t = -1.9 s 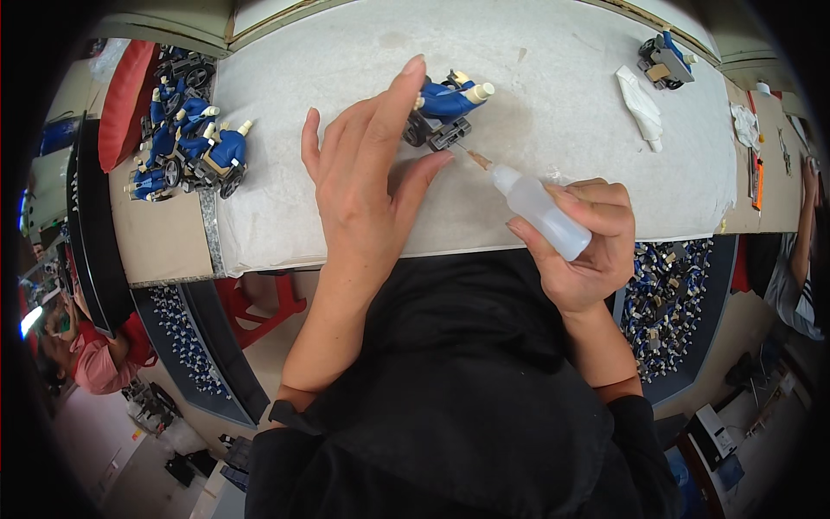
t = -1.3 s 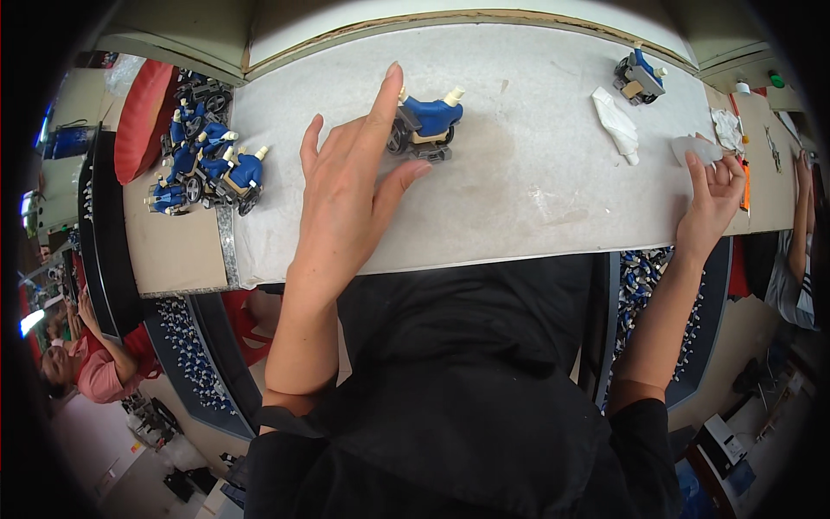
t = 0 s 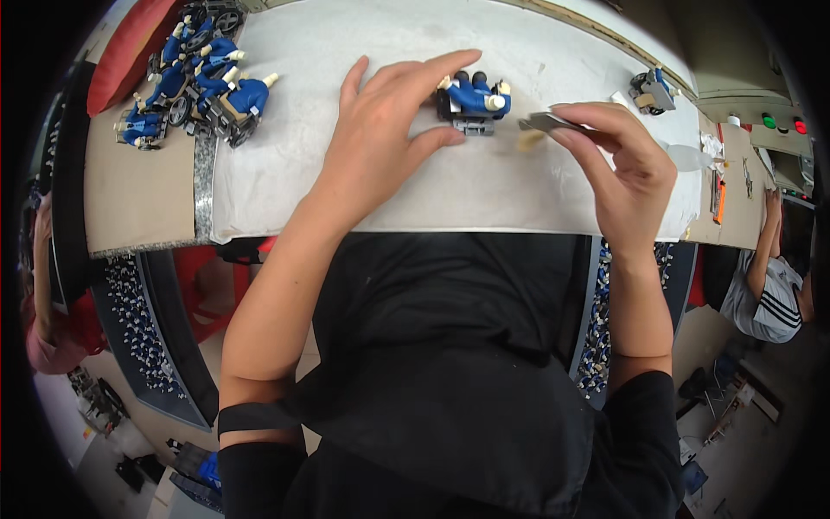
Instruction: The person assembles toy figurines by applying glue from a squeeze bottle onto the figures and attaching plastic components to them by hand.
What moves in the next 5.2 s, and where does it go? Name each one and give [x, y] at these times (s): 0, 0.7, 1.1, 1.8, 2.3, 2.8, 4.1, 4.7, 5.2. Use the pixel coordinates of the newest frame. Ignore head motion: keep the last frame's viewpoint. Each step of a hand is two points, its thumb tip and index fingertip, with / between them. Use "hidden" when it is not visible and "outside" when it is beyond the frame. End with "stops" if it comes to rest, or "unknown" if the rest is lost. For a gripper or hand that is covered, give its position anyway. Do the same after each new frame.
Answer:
blue wheelchair figurine: [472, 104] [471, 99] [471, 99] [467, 98] [453, 84] [520, 169] [488, 293] [473, 363] [612, 130]
gray and tan plastic backrest: [545, 126] [475, 127] [474, 127] [472, 128] [464, 109] [520, 157] [512, 293] [486, 365] [632, 153]
left hand: [455, 141]/[476, 66] [461, 131]/[479, 62] [460, 134]/[477, 55] [456, 132]/[475, 56] [469, 122]/[462, 60] [519, 151]/[526, 119] [473, 350]/[514, 251] [451, 396]/[499, 346] [497, 285]/[522, 143]
right hand: [558, 134]/[559, 106] [504, 132]/[500, 121] [506, 132]/[500, 122] [499, 125]/[501, 115] [484, 114]/[484, 98] [507, 204]/[530, 119] [496, 322]/[497, 265] [474, 387]/[485, 361] [601, 153]/[622, 126]

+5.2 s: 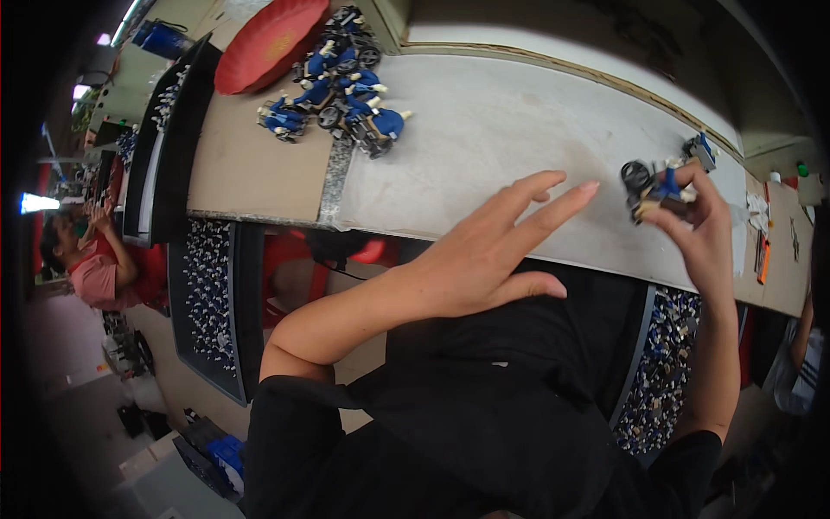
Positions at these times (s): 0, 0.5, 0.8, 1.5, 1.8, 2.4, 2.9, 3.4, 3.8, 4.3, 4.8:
translucent glue squeeze bottle: [737, 217] [737, 217] [737, 217] [725, 214] [697, 224] [645, 226] [602, 222] stops
blue wheelchair figurine: [658, 189] [674, 128] [681, 131] stops
blue wheelchair figurine: hidden [349, 17] [395, 40] [533, 145] [533, 146] [537, 143] stops
gray and tan plastic backrest: [669, 206] [676, 179] [679, 164] [683, 137] stops
left hand: [557, 299]/[584, 192] [352, 23]/[349, 4] [366, 24]/[361, 11] [517, 145]/[529, 113] [505, 136]/[517, 109] [529, 177]/[527, 112] [530, 182]/[539, 119] [525, 182]/[539, 113] stops
right hand: [648, 208]/[665, 186] [674, 141]/[682, 101] [563, 181]/[554, 139] [714, 216]/[735, 206] [691, 228]/[707, 209] [629, 228]/[654, 217] [578, 228]/[612, 212] stops

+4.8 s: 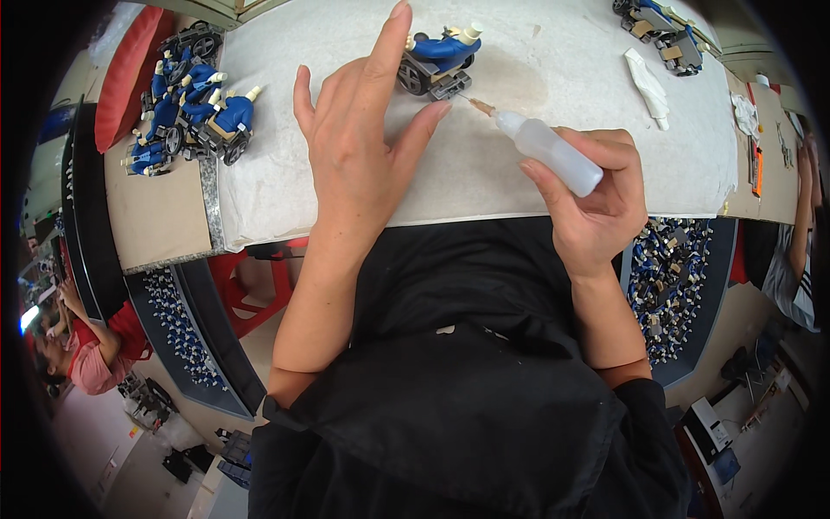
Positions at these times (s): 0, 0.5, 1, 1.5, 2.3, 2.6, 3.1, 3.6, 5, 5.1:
translucent glue squeeze bottle: [552, 152] [738, 130] hidden hidden [735, 137] stops
blue wheelchair figurine: [437, 64] [455, 61] [438, 73] [429, 75] [428, 96] [415, 98] [410, 110] [411, 84] [498, 292] [495, 309]
gray and tan plastic backrest: [648, 21] [648, 21] outside outside [660, 30] stops
gray and tan plastic backrest: hidden hidden hidden outside [417, 139] [406, 137] [395, 153] [410, 134] [522, 301] [519, 314]
left hand: [435, 112]/[404, 20] [421, 113]/[416, 6] [432, 135]/[424, 38] [441, 131]/[438, 34] [445, 120]/[436, 30] [446, 115]/[438, 27] [441, 116]/[428, 20] [443, 104]/[435, 18] [490, 329]/[476, 188] [475, 337]/[477, 219]
right hand: [521, 166]/[566, 138] [724, 127]/[747, 128] outside outside [492, 107]/[475, 95] [492, 103]/[477, 94] [481, 106]/[469, 90] [478, 90]/[451, 75] [481, 327]/[513, 210] [509, 328]/[519, 233]

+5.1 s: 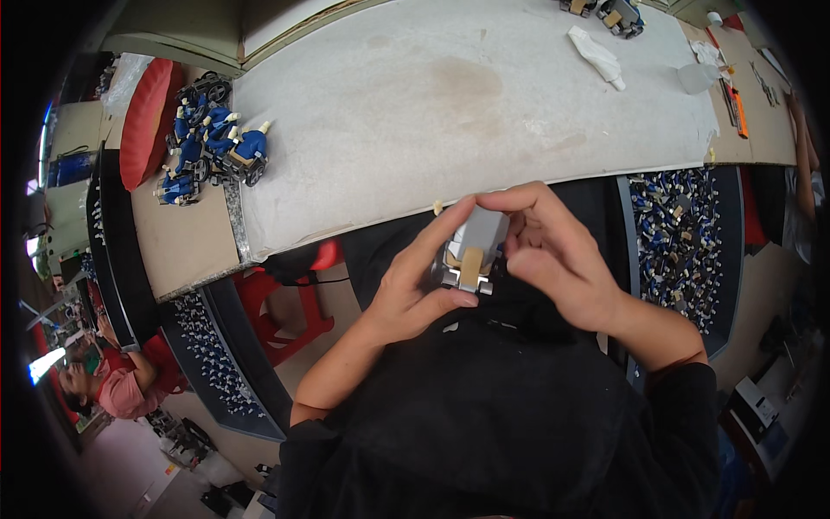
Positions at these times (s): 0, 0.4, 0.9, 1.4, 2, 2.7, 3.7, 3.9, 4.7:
translucent glue squeeze bottle: [698, 78] [698, 78] [698, 78] [698, 78] [698, 78] [698, 78] [496, 79] [482, 71] [611, 106]
blue wheelchair figurine: [469, 253] [496, 316] [490, 325] [503, 290] outside stops
blue wheelchair figurine: hidden hidden hidden hidden [207, 92] [154, 140] [436, 104] [438, 95] [431, 83]
gray and tan plastic backrest: [479, 240] [510, 302] [502, 312] [526, 286] [566, 126] outside stops
left hand: [477, 308]/[458, 197] [484, 350]/[505, 283] [479, 356]/[506, 299] [484, 366]/[519, 243] [207, 88]/[191, 70] [159, 161]/[142, 127] [428, 122]/[428, 83] [415, 111]/[417, 78] [451, 120]/[407, 57]
right hand: [495, 280]/[491, 198] [498, 323]/[506, 311] [485, 334]/[501, 319] [512, 316]/[520, 263] [589, 6]/outside [729, 101]/[752, 98] [501, 89]/[486, 59] [487, 75]/[477, 52] [592, 115]/[620, 99]

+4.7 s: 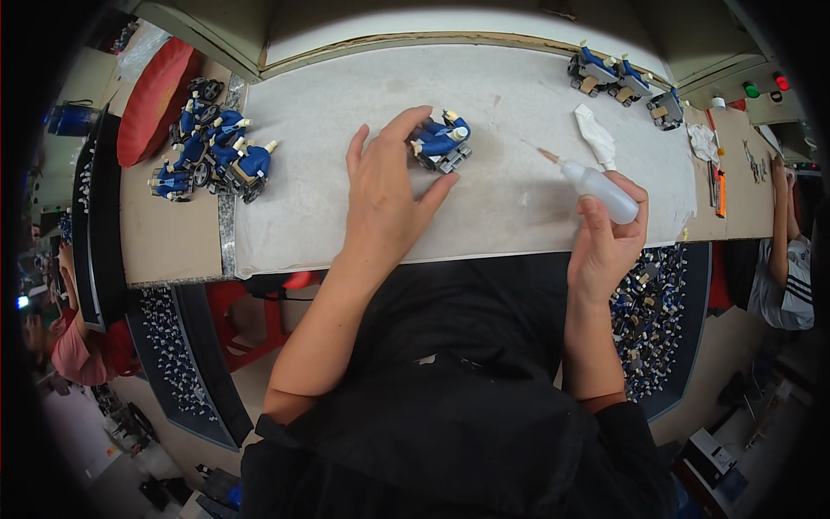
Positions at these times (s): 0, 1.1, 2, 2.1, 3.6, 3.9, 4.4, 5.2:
translucent glue squeeze bottle: [600, 192] [512, 222] [513, 226] [513, 227] hidden hidden hidden [683, 166]
blue wheelchair figurine: [441, 141] [433, 156] hidden hidden [426, 158] [418, 156] [414, 153] [422, 149]
gray and tan plastic backrest: hidden hidden hidden hidden hidden hidden outside [430, 167]
left hand: [450, 178]/[426, 113] [430, 190]/[431, 129] unknown
right hand: [581, 195]/[610, 183] [481, 233]/[521, 207] [484, 237]/[521, 210] [484, 237]/[521, 210] outside outside outside [455, 168]/[442, 159]

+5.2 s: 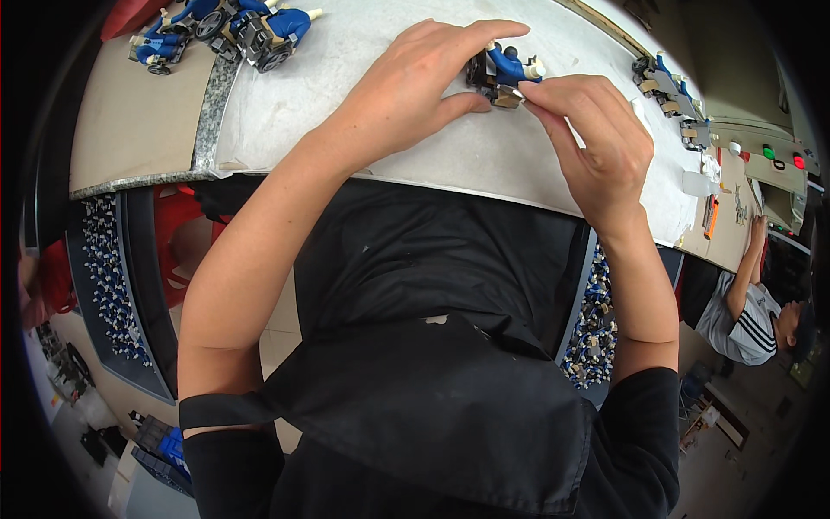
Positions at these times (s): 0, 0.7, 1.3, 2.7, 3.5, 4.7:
blue wheelchair figurine: [503, 74] [498, 75] [502, 72] [516, 209] [475, 327] [623, 91]
gray and tan plastic backrest: [514, 95] [507, 94] [506, 76] [531, 208] [487, 323] [626, 99]
left hand: [483, 99]/[525, 33] [482, 103]/[514, 29] [511, 98]/[506, 60] [498, 269]/[512, 153] [448, 365]/[493, 301] outside
right hand: [536, 105]/[537, 91] [531, 98]/[529, 83] [520, 120]/[543, 61] [534, 263]/[580, 188] [477, 343]/[480, 326] [622, 108]/[642, 89]

